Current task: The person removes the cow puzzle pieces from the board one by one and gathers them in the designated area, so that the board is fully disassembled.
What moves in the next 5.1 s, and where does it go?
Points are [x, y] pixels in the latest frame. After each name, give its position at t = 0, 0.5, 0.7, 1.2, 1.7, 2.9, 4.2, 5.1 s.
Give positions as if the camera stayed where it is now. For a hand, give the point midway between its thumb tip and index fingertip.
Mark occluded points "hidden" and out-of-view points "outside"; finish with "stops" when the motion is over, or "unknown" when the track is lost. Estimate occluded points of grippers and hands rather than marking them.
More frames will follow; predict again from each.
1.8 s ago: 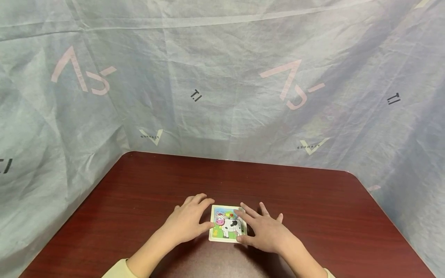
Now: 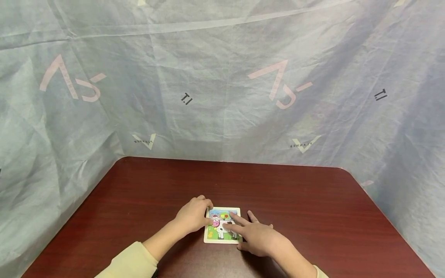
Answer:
blue corner puzzle piece with cow horns: [215, 214] [215, 214] [215, 214] [215, 214] [215, 214] [215, 213] [197, 209] [170, 208]
left hand: [215, 217] [215, 217] [215, 218] [215, 217] [215, 216] [215, 210] [196, 206] [169, 205]

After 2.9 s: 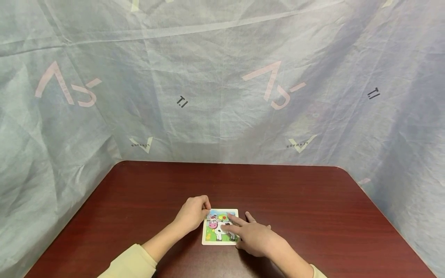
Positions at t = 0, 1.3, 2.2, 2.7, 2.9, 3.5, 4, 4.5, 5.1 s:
blue corner puzzle piece with cow horns: [212, 215] [195, 211] [167, 210] [157, 212] stops
left hand: [212, 212] [194, 208] [167, 207] [156, 209] [154, 209] [152, 209] [153, 207] [167, 207] [197, 216]

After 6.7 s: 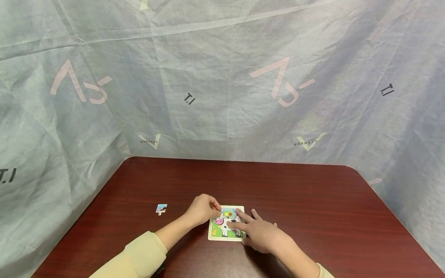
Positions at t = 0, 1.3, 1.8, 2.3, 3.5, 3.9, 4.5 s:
puzzle piece with yellow flower and sky: [227, 213] [227, 213] [227, 212] [227, 212] [225, 211] [219, 209] [206, 208]
left hand: [223, 214] [223, 214] [223, 214] [223, 213] [221, 212] [216, 209] [202, 208]

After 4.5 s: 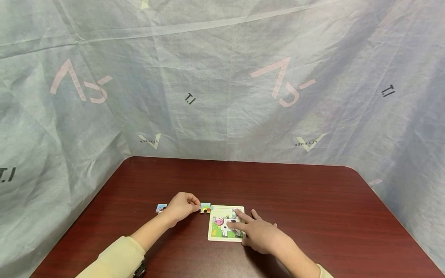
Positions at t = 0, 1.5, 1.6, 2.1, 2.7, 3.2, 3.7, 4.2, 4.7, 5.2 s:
puzzle piece with yellow flower and sky: [206, 208] [184, 207] stops
left hand: [202, 208] [180, 206] [180, 206] [185, 206] [202, 211] [214, 212] [222, 213] [229, 212] [232, 213] [234, 213]

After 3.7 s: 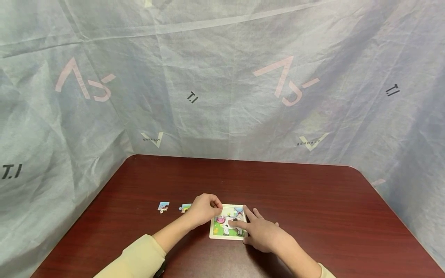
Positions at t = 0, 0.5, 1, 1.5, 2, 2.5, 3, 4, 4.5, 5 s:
blue corner puzzle piece with cow tail: [238, 212] [238, 212] [238, 212] [238, 212] [238, 212] [239, 212] [239, 210] [237, 209] [229, 207] [217, 205]
left hand: [224, 211] [231, 211] [234, 212] [236, 212] [236, 211] [237, 210] [239, 210] [236, 208] [228, 206] [218, 204]

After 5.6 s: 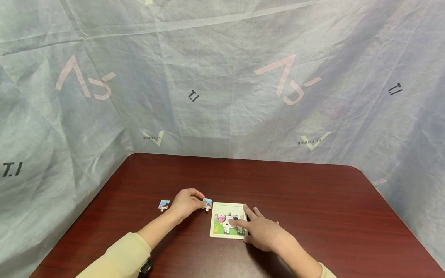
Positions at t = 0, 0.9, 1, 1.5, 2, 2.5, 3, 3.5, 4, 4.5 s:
left hand: [208, 202] [205, 204] [205, 203] [212, 207] [219, 215] [221, 220] [221, 221] [221, 220] [220, 217] [220, 215]

